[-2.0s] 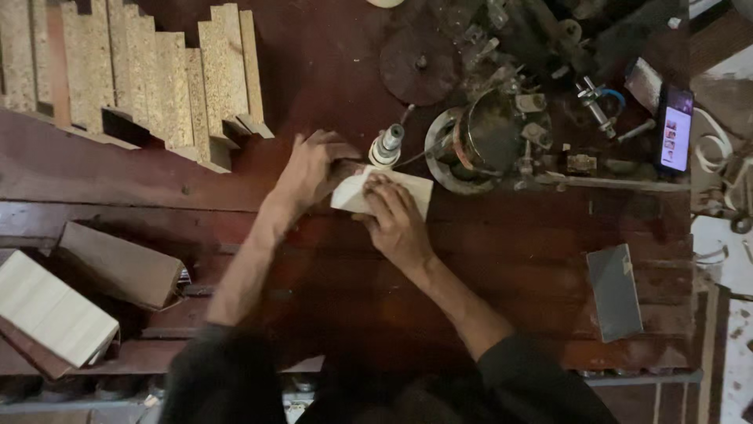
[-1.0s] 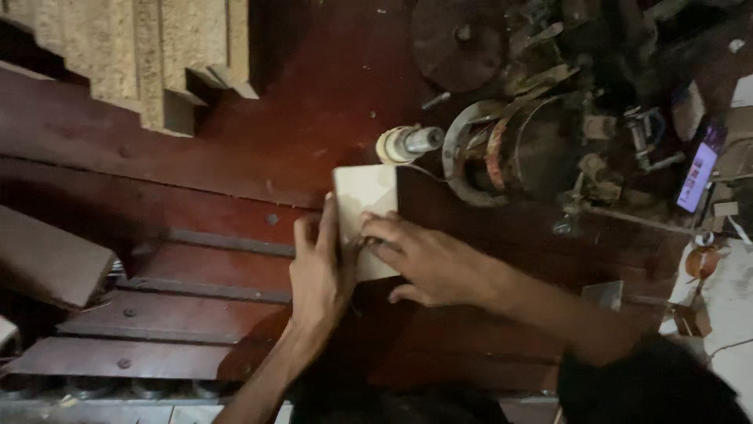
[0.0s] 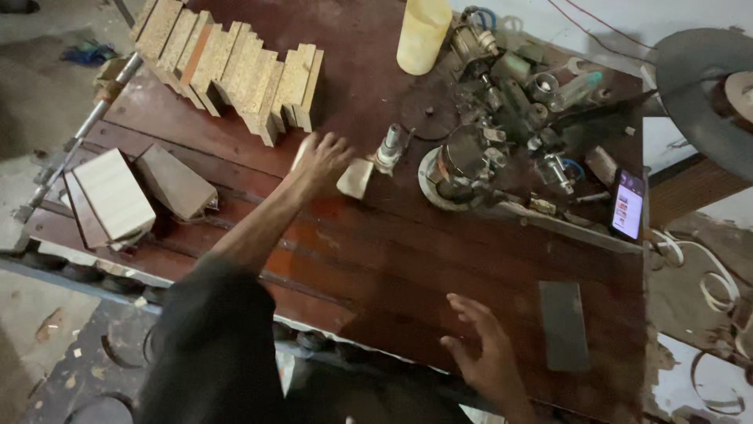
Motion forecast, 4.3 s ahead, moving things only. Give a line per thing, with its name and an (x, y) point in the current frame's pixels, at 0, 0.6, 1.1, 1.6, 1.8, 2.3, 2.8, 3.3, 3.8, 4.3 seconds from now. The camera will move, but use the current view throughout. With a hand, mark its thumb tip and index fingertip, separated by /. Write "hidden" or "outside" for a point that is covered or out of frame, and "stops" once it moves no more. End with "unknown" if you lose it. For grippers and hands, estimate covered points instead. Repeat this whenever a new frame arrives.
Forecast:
white laminated board: (334, 167) (368, 278) (368, 278) (376, 290) (373, 291) (363, 286) (447, 334) (438, 418) (420, 324) (448, 320)
left hand: (339, 193)/(364, 142) (514, 377)/(533, 293) (489, 324)/(489, 244) (416, 252)/(411, 194) (397, 242)/(389, 188) (435, 285)/(419, 204) (429, 353)/(425, 316) (416, 369)/(421, 373) (423, 319)/(425, 296) (412, 320)/(411, 301)
right hand: (443, 335)/(453, 298) (399, 304)/(414, 282) (396, 301)/(404, 292) (400, 301)/(400, 296) (405, 301)/(398, 295) (391, 297)/(400, 283) (447, 351)/(436, 317) (445, 411)/(433, 384) (400, 368)/(402, 278) (495, 302)/(505, 243)

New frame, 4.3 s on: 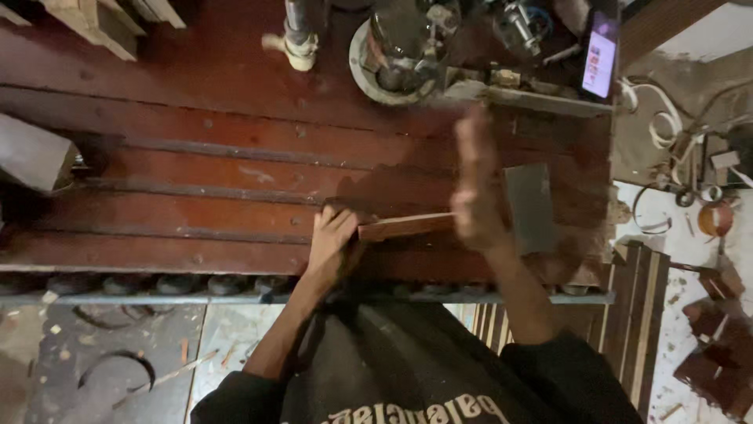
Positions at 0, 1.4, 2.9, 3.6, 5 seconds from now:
white laminated board: (409, 226) (398, 228) (384, 202) (362, 210) (81, 178)
left hand: (372, 235)/(368, 215) (366, 222)/(373, 206) (331, 181)/(323, 123) (339, 178)/(318, 135) (21, 262)/outside
right hand: (453, 202)/(458, 130) (436, 227)/(475, 169) (335, 236)/(327, 206) (358, 214)/(365, 145) (78, 171)/(76, 129)

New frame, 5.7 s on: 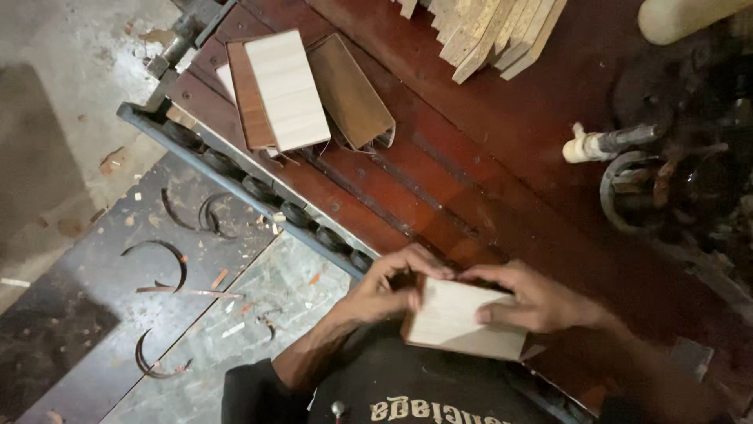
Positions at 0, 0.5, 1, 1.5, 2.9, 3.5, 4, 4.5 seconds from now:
white laminated board: (467, 319) (358, 83) stops
dark brown laminated board: hidden hidden (557, 12) (519, 204) (590, 253) (521, 167) (518, 190) (528, 198)
left hand: (425, 294)/(435, 274) (261, 81)/(225, 55) (363, 179)/(348, 163) (418, 198)/(416, 180) (551, 244)/(556, 219) (511, 135)/(532, 127) (504, 193)/(512, 155) (517, 216)/(505, 173)
right hand: (477, 320)/(451, 290) (356, 62)/(364, 48) (517, 39)/outside (516, 229)/(554, 202) (564, 259)/(588, 240) (495, 182)/(512, 165) (526, 213)/(520, 206) (539, 250)/(538, 238)

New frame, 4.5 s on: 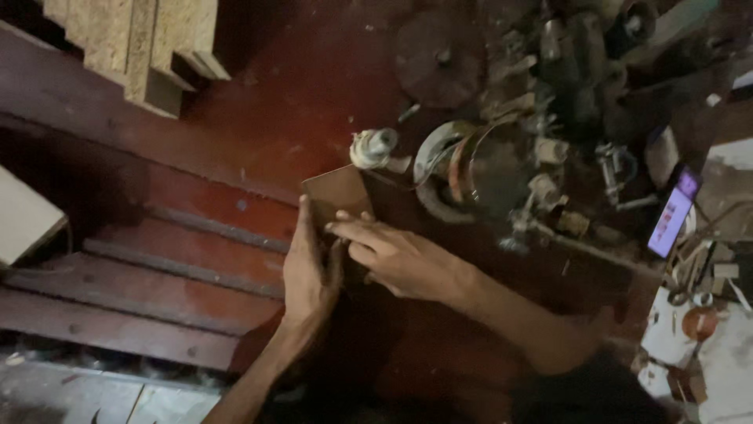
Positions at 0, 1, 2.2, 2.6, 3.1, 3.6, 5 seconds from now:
dark brown laminated board: (341, 212) (319, 234) (343, 284) (343, 276) outside outside (409, 335)
left hand: (339, 235)/(300, 194) (343, 270)/(296, 195) (462, 422)/(505, 340) (476, 410)/(498, 337) outside outside (381, 331)/(398, 307)
right hand: (371, 267)/(364, 256) (390, 401)/(439, 344) (376, 325)/(385, 314) (376, 317)/(389, 302) outside/(428, 398) outside (398, 322)/(433, 269)

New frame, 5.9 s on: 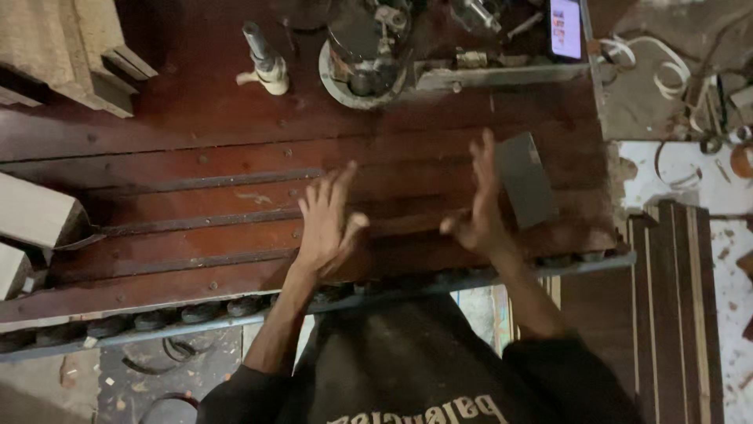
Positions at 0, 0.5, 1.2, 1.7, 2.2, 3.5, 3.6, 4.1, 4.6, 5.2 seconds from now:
dark brown laminated board: (402, 224) (464, 207) (358, 221) (356, 227) (433, 271) outside outside stops
orange-brown laminated board: hidden hidden hidden hidden hidden hidden hidden (197, 24) (251, 192) (327, 144)
left hand: (374, 217)/(356, 166) (540, 233)/(538, 158) (343, 271)/(252, 145) (491, 239)/(486, 171) (393, 280)/(393, 246) (3, 174)/outside (95, 117)/(18, 98) (235, 64)/(182, 47) (244, 193)/(239, 151) (266, 176)/(265, 173)
right hand: (446, 226)/(480, 158) (428, 229)/(448, 186) (388, 231)/(396, 210) (388, 224)/(387, 193) (439, 273)/(423, 243) (359, 190)/(345, 160) (379, 199)/(365, 172) (391, 222)/(379, 207) (310, 238)/(314, 182) (321, 161)/(326, 126)

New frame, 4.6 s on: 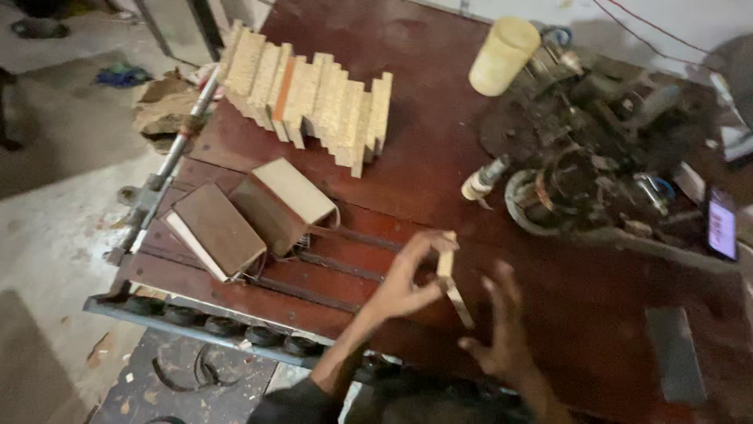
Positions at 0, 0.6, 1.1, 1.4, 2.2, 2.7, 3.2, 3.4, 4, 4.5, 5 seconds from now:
orange-brown laminated board: (453, 280) (497, 256) (496, 256) (503, 265) (537, 282) (446, 220) (440, 240) (452, 252) (420, 196) (425, 214) (445, 312)
left hand: (450, 280)/(453, 243) (439, 263)/(439, 261) (471, 264)/(467, 233) (475, 270)/(472, 242) (497, 283)/(492, 265) (435, 195)/(437, 185) (422, 247)/(422, 213) (434, 262)/(422, 228) (420, 199)/(389, 181) (426, 248)/(416, 190) outside/(646, 333)
right hand: (461, 333)/(488, 286) (491, 269)/(496, 240) (484, 272)/(498, 238) (491, 284)/(504, 247) (510, 290)/(522, 265) (424, 235)/(429, 215) (455, 262)/(441, 254) (475, 291)/(451, 262) (505, 330)/(495, 305) (540, 376)/(552, 335) (489, 334)/(495, 319)

